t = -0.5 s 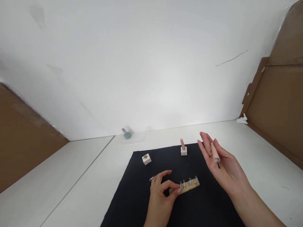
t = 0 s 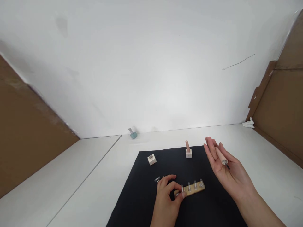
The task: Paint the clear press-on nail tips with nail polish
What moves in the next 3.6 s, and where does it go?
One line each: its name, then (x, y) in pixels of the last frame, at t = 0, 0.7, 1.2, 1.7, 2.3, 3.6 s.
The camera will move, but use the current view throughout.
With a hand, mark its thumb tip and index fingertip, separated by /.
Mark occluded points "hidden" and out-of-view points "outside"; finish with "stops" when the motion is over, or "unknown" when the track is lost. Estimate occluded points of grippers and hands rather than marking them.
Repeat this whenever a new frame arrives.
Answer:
pink nail polish brush cap: (221, 156) (263, 139) (276, 152) (283, 146) (301, 148) hidden
crumpled white tissue: (249, 124) (249, 124) (252, 121) (256, 132) (294, 206) (253, 128)
left hand: (180, 193)/(182, 193) (218, 142)/(221, 136) (256, 127)/(254, 123) (262, 132)/(259, 128) (272, 192)/(293, 199) (193, 122)/(197, 124)
right hand: (220, 148)/(214, 141) (260, 141)/(264, 135) (273, 153)/(274, 145) (287, 154)/(290, 144) (294, 152)/(301, 140) unknown

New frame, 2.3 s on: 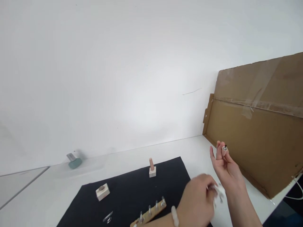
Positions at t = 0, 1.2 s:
crumpled white tissue: (218, 192) (194, 141)
left hand: (210, 187)/(219, 188) (153, 141)/(157, 142)

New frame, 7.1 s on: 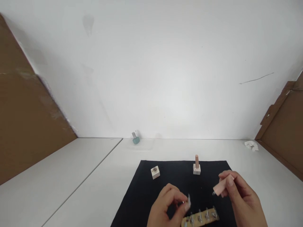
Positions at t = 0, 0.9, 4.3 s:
pink nail polish brush cap: (223, 185) (222, 175) hidden
square white polish bottle with open neck: (155, 172) (155, 172) (185, 194)
right hand: (226, 175)/(219, 178) (231, 168)/(221, 169) unknown

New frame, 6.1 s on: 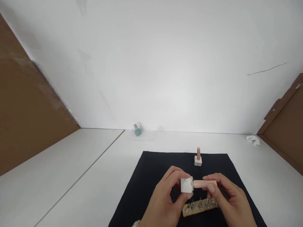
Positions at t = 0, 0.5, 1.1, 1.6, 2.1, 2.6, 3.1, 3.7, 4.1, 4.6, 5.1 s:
pink nail polish brush cap: (204, 184) (204, 183) (205, 185) (206, 186) (204, 184) (214, 169) (226, 132) (223, 131) (243, 124) (253, 129) (252, 131)
square white polish bottle with open neck: (187, 185) (187, 186) (188, 187) (189, 189) (188, 188) (194, 168) (208, 140) (204, 139) (181, 148) (171, 160) (170, 161)
left hand: (185, 192)/(190, 184) (186, 196)/(191, 185) (187, 195)/(192, 185) (187, 197)/(193, 187) (187, 195)/(193, 186) (192, 172)/(198, 165) (211, 145)/(206, 138) (203, 144)/(207, 137) (184, 150)/(180, 146) (170, 163)/(169, 157) (179, 190)/(181, 189)
right hand: (207, 183)/(202, 183) (208, 178)/(202, 182) (206, 183)/(203, 183) (208, 183)/(204, 185) (207, 180)/(203, 184) (218, 166)/(211, 164) (231, 127)/(221, 131) (228, 121)/(220, 133) (256, 113)/(238, 125) (270, 115)/(247, 126) (266, 116)/(245, 129)

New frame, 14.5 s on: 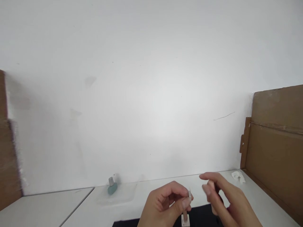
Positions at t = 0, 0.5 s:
pink nail polish brush cap: (211, 188) (203, 201)
right hand: (204, 185)/(198, 182) (190, 205)/(187, 201)

